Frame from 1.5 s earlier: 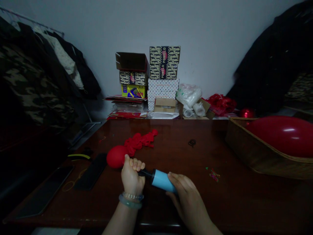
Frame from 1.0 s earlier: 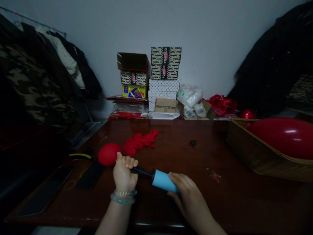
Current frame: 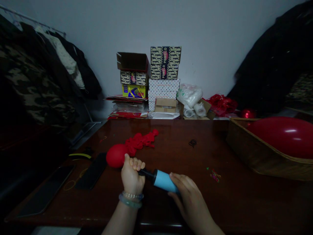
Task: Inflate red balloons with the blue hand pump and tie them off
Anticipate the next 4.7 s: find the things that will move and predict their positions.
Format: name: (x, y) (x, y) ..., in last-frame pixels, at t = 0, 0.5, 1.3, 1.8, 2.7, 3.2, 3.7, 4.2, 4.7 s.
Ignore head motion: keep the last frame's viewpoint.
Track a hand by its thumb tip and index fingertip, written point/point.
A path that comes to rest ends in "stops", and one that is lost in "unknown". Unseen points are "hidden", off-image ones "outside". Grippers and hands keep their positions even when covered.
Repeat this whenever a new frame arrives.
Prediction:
red balloon: (116, 156) (109, 155) (116, 156) (109, 153) (118, 156) (105, 155) (104, 156) (113, 154) (98, 159)
left hand: (128, 152)/(131, 165) (120, 150)/(124, 163) (128, 152)/(131, 165) (120, 150)/(124, 163) (131, 152)/(134, 165) (118, 150)/(121, 162) (118, 151)/(122, 163) (127, 151)/(131, 165) (112, 150)/(116, 163)

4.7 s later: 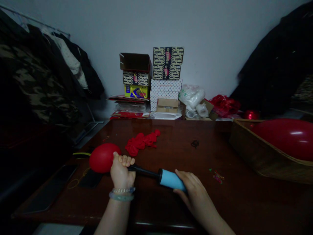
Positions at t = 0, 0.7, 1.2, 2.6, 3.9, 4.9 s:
red balloon: (104, 158) (121, 157) (107, 155) (104, 158) (104, 156) (111, 154)
left hand: (117, 149)/(120, 162) (133, 152)/(137, 166) (121, 150)/(124, 163) (118, 151)/(120, 163) (116, 149)/(120, 162) (123, 150)/(128, 163)
right hand: (178, 189)/(176, 171) (175, 191)/(171, 176) (177, 190)/(172, 175) (178, 188)/(174, 172) (178, 187)/(174, 172) (174, 190)/(169, 174)

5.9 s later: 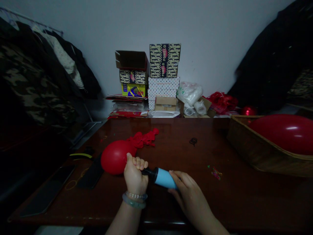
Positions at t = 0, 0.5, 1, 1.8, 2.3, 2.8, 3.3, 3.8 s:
red balloon: (116, 157) (94, 159) (106, 156) (99, 157) (111, 156) (111, 154) (102, 161) (115, 157)
left hand: (130, 151)/(134, 164) (111, 150)/(115, 162) (120, 151)/(123, 163) (115, 148)/(119, 162) (125, 151)/(128, 164) (121, 149)/(125, 164) (113, 150)/(118, 162) (129, 150)/(133, 163)

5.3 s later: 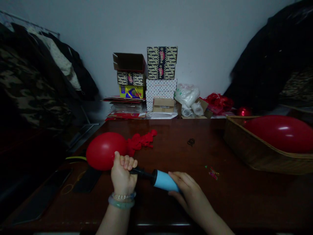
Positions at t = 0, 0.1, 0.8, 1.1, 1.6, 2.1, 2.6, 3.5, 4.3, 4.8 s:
red balloon: (105, 151) (98, 154) (120, 155) (104, 159) (101, 160) (119, 156) (90, 161) (100, 159) (115, 157) (92, 161)
left hand: (119, 150)/(122, 165) (114, 150)/(116, 165) (130, 152)/(134, 167) (122, 150)/(125, 166) (113, 151)/(116, 166) (129, 152)/(133, 167) (110, 150)/(113, 166) (119, 151)/(123, 165) (128, 152)/(132, 166) (109, 152)/(112, 166)

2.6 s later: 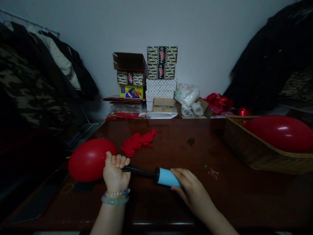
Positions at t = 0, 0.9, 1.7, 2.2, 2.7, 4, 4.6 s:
red balloon: (91, 160) (101, 158) (115, 156) (93, 160) (117, 156) (118, 157) (91, 164)
left hand: (111, 150)/(114, 165) (120, 150)/(124, 164) (129, 151)/(133, 165) (110, 151)/(113, 165) (130, 152)/(133, 166) (130, 152)/(134, 167) (111, 151)/(113, 166)

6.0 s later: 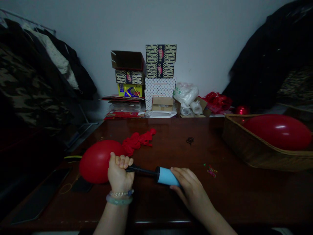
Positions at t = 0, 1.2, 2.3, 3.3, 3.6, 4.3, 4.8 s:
red balloon: (100, 161) (100, 158) (93, 160) (87, 159) (97, 155) (100, 151) (99, 158)
left hand: (115, 150)/(117, 165) (114, 151)/(117, 166) (113, 151)/(113, 165) (110, 152)/(110, 165) (117, 152)/(116, 165) (118, 150)/(121, 165) (115, 150)/(119, 166)

